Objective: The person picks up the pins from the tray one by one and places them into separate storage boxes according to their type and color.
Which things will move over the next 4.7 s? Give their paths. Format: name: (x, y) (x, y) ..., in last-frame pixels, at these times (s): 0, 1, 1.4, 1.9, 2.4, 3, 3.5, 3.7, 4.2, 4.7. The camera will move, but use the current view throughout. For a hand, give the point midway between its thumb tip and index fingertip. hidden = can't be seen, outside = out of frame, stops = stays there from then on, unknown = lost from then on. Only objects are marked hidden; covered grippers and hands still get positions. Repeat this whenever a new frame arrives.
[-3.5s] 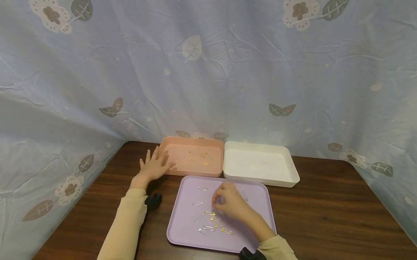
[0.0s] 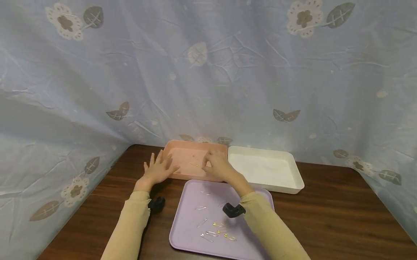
gold safety pin: (199, 169) (190, 156) (188, 155) (185, 161) stops
right hand: (203, 168) (195, 154) (192, 154) (187, 151) (191, 151) (198, 153) (203, 162) (206, 165) (214, 176) (222, 190)

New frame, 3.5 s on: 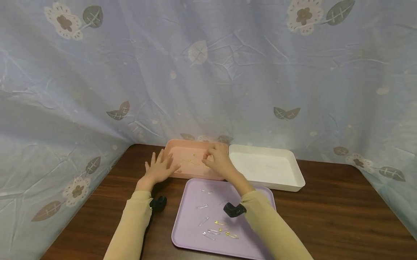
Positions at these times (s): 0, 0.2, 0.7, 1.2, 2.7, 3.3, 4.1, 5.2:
gold safety pin: (220, 223) (220, 223) (220, 223) (220, 223) (220, 222) (220, 221) (223, 214) (218, 190)
right hand: (204, 161) (207, 164) (215, 175) (223, 189) (224, 219) (225, 219) (228, 212) (222, 188)

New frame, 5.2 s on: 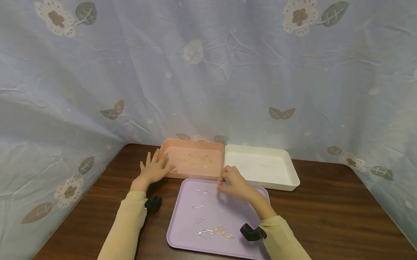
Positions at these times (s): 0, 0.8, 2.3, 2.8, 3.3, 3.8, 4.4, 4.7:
gold safety pin: (214, 190) (205, 171) (200, 159) hidden hidden hidden hidden hidden
right hand: (218, 188) (210, 170) (203, 158) (204, 156) (206, 156) (214, 164) (224, 182) (226, 191)

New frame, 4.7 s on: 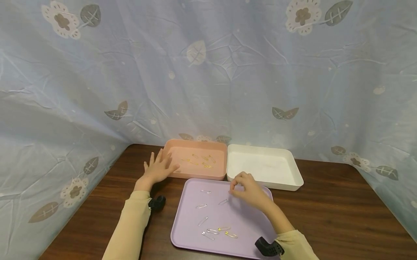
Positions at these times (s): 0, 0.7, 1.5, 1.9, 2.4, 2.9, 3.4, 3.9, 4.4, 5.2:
gold safety pin: (223, 228) (223, 228) (223, 228) (222, 229) (222, 227) (222, 219) (222, 208) (220, 195) (211, 182) (199, 163)
right hand: (229, 191) (224, 213) (227, 226) (226, 226) (229, 225) (227, 216) (228, 208) (224, 195) (214, 182) (204, 164)

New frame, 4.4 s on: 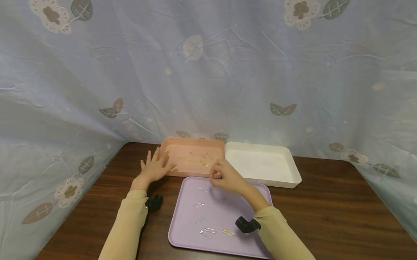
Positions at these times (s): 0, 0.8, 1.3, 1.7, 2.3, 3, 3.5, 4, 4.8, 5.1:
gold safety pin: (208, 180) (196, 161) (191, 155) (187, 151) (184, 147) (184, 152) stops
right hand: (211, 180) (201, 161) (196, 155) (192, 151) (188, 148) (187, 147) (190, 148) (193, 152) (204, 161) (209, 168)

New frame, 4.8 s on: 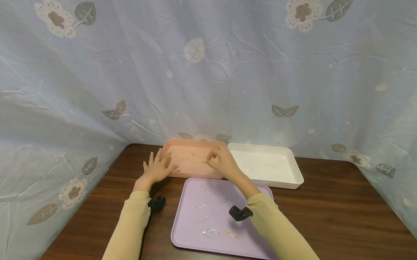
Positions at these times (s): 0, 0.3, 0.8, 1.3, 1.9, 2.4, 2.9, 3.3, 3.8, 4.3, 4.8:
gold safety pin: (231, 234) (231, 234) (231, 234) (231, 234) (231, 234) (231, 234) (230, 228) (230, 225) (228, 223) (225, 211) (221, 197)
right hand: (207, 162) (211, 168) (222, 180) (227, 192) (230, 203) (231, 222) (233, 228) (233, 225) (232, 221) (228, 209) (224, 196)

